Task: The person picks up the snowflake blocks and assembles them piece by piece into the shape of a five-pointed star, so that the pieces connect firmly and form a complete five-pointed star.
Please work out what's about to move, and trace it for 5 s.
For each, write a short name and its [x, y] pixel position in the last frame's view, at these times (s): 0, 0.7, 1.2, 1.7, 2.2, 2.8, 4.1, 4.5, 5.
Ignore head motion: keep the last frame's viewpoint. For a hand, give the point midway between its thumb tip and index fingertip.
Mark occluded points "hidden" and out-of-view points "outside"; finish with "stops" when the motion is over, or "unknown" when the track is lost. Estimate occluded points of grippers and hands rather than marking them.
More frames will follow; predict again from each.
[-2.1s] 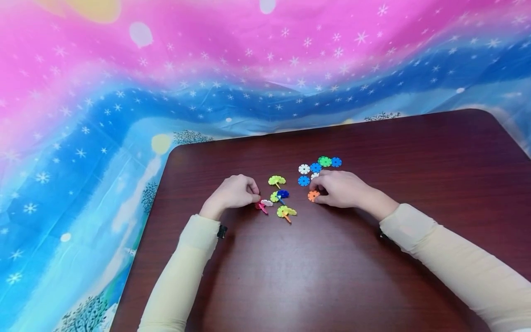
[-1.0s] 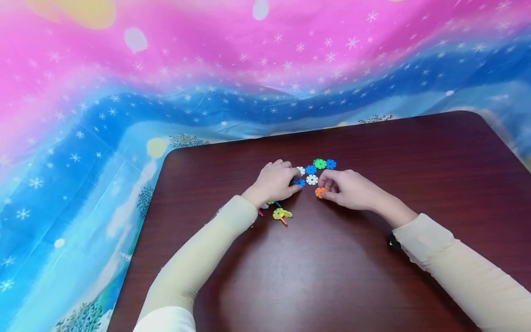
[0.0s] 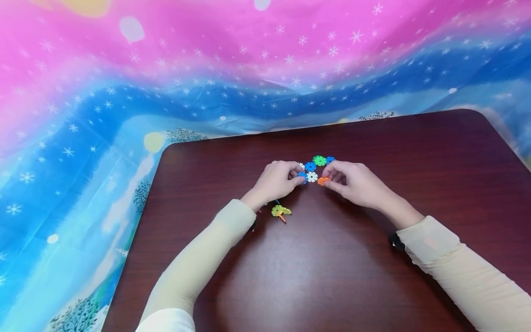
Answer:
orange snowflake block: [324, 181] [318, 183] [313, 184] [309, 180] [307, 179] [305, 177] [307, 172] [308, 171] [300, 164]
blue snowflake block: [302, 176] [308, 185] [306, 187] [300, 184] [298, 184] [296, 183] [300, 181] [301, 179] [295, 172]
left hand: [309, 177] [314, 182] [312, 184] [304, 181] [302, 181] [300, 179] [304, 177] [304, 176] [297, 169]
right hand: [328, 184] [324, 185] [319, 188] [314, 179] [314, 177] [316, 184] [316, 185] [314, 183] [312, 175]

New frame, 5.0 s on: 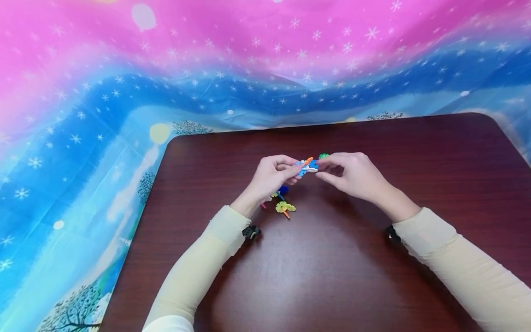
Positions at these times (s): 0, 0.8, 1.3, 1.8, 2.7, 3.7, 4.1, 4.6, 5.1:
orange snowflake block: [308, 161] [298, 158] [297, 158] [302, 164] [309, 172] [297, 169] [270, 155] [270, 155] [283, 164]
blue snowflake block: [302, 170] [292, 167] [291, 166] [293, 170] [300, 175] [290, 174] [264, 162] [264, 162] [276, 171]
white snowflake block: [311, 170] [300, 166] [299, 165] [303, 172] [310, 179] [299, 176] [273, 161] [273, 161] [285, 171]
blue snowflake block: [314, 164] [314, 164] [317, 170] [317, 163] [319, 167] [305, 162] [275, 148] [275, 148] [289, 157]
yellow and orange snowflake block cluster: [285, 208] [285, 208] [285, 208] [285, 208] [285, 208] [285, 208] [285, 208] [286, 204] [309, 167]
left hand: [305, 166] [295, 164] [294, 163] [297, 168] [304, 175] [292, 172] [268, 159] [267, 160] [280, 167]
right hand: [319, 173] [320, 166] [321, 171] [321, 163] [322, 165] [310, 158] [296, 192] [291, 213] [309, 168]

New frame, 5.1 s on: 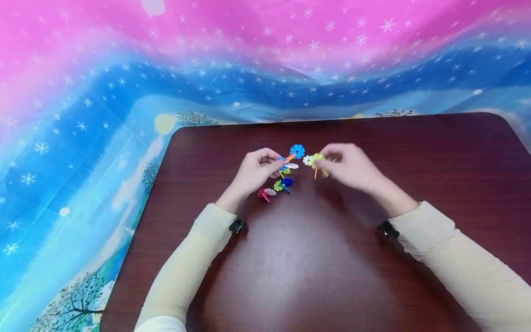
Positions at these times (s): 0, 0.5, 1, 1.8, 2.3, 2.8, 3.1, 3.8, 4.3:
orange snowflake block: [290, 159] [307, 170] [308, 176] hidden hidden hidden hidden hidden hidden
blue snowflake block: [283, 166] [298, 176] [299, 184] [291, 182] [287, 180] [287, 180] [287, 180] [290, 181] [292, 185]
white snowflake block: [292, 166] [308, 178] [309, 183] [301, 183] [294, 176] [295, 176] [295, 176] [298, 176] [302, 180]
blue snowflake block: [297, 151] [315, 164] [316, 169] [310, 170] [300, 162] [299, 161] [299, 161] [303, 162] [305, 166]
yellow and orange snowflake block cluster: [317, 163] [326, 145] [322, 149] [317, 152] [301, 144] [297, 142] [298, 143] [302, 143] [302, 146]
light green snowflake block: [332, 155] [332, 155] [332, 155] [332, 155] [332, 155] [332, 158] [331, 158] [324, 157] [320, 156]
left hand: [286, 162] [302, 173] [312, 171] [310, 166] [299, 159] [296, 150] [296, 151] [302, 153] [303, 157]
right hand: [317, 164] [326, 142] [322, 146] [317, 149] [340, 150] [339, 159] [336, 160] [324, 160] [320, 160]

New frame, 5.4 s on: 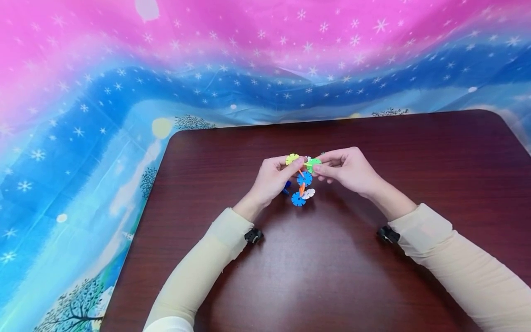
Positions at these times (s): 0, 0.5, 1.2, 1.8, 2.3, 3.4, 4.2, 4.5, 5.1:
orange snowflake block: [302, 189] [293, 185] [251, 161] [251, 160] [255, 164] [283, 179] [292, 182] stops
blue snowflake block: [298, 199] [291, 195] [252, 170] [253, 169] [256, 173] [282, 188] [291, 190] stops
white snowflake block: [309, 194] [300, 189] [258, 163] [258, 161] [262, 165] [290, 181] [299, 185] stops
blue snowflake block: [304, 178] [295, 175] [249, 152] [248, 151] [254, 154] [284, 170] [294, 174] stops
yellow and orange snowflake block cluster: [294, 161] [283, 160] [234, 142] [234, 142] [239, 144] [269, 155] [279, 159] stops
light green snowflake block: [313, 165] [304, 161] [252, 138] [251, 138] [256, 141] [291, 155] [300, 159] stops
red, pink and white snowflake block cluster: hidden hidden [263, 195] [260, 195] [257, 204] [310, 146] [317, 145] [319, 146] [321, 147]
left hand: [308, 162] [299, 159] [248, 140] [247, 138] [252, 140] [289, 155] [299, 158] stops
right hand: [316, 166] [313, 156] [281, 186] [267, 199] [265, 208] [312, 142] [322, 142] stops

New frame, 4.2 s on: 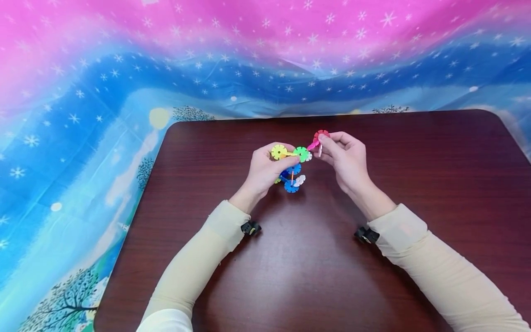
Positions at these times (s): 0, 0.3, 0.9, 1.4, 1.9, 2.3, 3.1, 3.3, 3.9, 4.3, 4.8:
orange snowflake block: [293, 177] [293, 177] [295, 176] [294, 177] [287, 176] [284, 176] [290, 176] [292, 176] [305, 179] [307, 182] [311, 185]
blue snowflake block: [291, 185] [291, 184] [293, 183] [293, 183] [285, 184] [283, 185] [289, 185] [292, 185] [307, 186] [311, 176] [315, 187]
white snowflake block: [300, 180] [301, 179] [301, 178] [301, 179] [294, 179] [290, 178] [297, 179] [300, 179] [313, 178] [317, 172] [318, 182]
blue snowflake block: [295, 169] [295, 169] [297, 169] [297, 170] [290, 167] [285, 166] [291, 167] [293, 167] [304, 171] [307, 169] [307, 178]
yellow and orange snowflake block cluster: [280, 153] [281, 153] [283, 153] [283, 154] [275, 152] [271, 151] [274, 153] [276, 154] [284, 163] [296, 171] [291, 177]
light green snowflake block: [301, 154] [301, 154] [304, 153] [304, 155] [296, 151] [292, 150] [296, 150] [297, 151] [300, 154] [304, 158] [301, 166]
red, pink and white snowflake block cluster: [319, 140] [321, 141] [324, 142] [322, 145] [312, 138] [305, 136] [309, 135] [310, 135] [305, 135] [299, 142] [297, 149]
blue snowflake block: [341, 153] [341, 153] [341, 153] [341, 153] [341, 153] [339, 152] [321, 157] [319, 156] [319, 151] [318, 154] [315, 160]
right hand: [324, 137] [326, 138] [328, 139] [326, 144] [331, 128] [341, 149] [325, 157] [323, 155] [323, 150] [322, 153] [320, 160]

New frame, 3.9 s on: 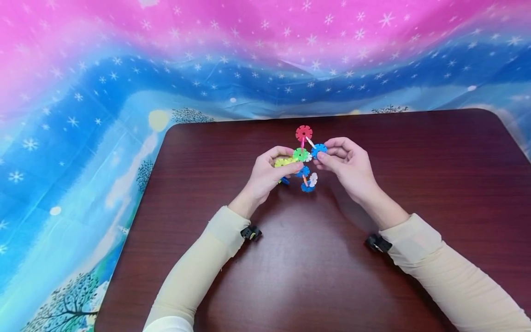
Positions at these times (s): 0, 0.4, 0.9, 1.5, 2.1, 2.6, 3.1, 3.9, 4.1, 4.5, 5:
orange snowflake block: [305, 180] [308, 182] [311, 185] [310, 187] [282, 173] [251, 164] [251, 165] [290, 181] [297, 182] [302, 184] [309, 186]
blue snowflake block: [308, 186] [312, 176] [315, 187] [314, 192] [286, 179] [258, 168] [258, 168] [296, 187] [303, 189] [308, 189] [318, 189]
white snowflake block: [313, 179] [318, 173] [318, 183] [316, 185] [287, 170] [256, 159] [256, 160] [297, 178] [303, 179] [308, 179] [315, 181]
blue snowflake block: [304, 172] [307, 170] [307, 179] [305, 182] [275, 169] [244, 160] [244, 160] [283, 175] [290, 176] [296, 178] [301, 181]
yellow and orange snowflake block cluster: [284, 164] [296, 172] [291, 178] [288, 183] [258, 172] [230, 166] [229, 167] [266, 177] [272, 179] [278, 181] [283, 186]
light green snowflake block: [300, 155] [304, 159] [301, 167] [299, 170] [264, 156] [232, 150] [231, 150] [272, 160] [279, 161] [285, 165] [287, 173]
red, pink and white snowflake block cluster: [304, 136] [298, 143] [297, 149] [294, 150] [255, 138] [220, 134] [220, 134] [264, 142] [270, 143] [275, 146] [275, 156]
blue snowflake block: [319, 151] [318, 154] [315, 160] [312, 159] [274, 144] [238, 136] [239, 136] [283, 148] [290, 149] [294, 151] [294, 156]
yellow snowflake block cluster: hidden hidden hidden hidden hidden [276, 167] [275, 164] [308, 141] [313, 139] [314, 143] [311, 146]
left hand: [301, 159] [305, 150] [306, 152] [304, 155] [267, 141] [232, 134] [233, 135] [275, 144] [283, 146] [291, 149] [296, 155]
right hand: [323, 151] [322, 153] [320, 161] [316, 159] [306, 146] [283, 161] [283, 167] [310, 139] [315, 136] [315, 140] [313, 144]

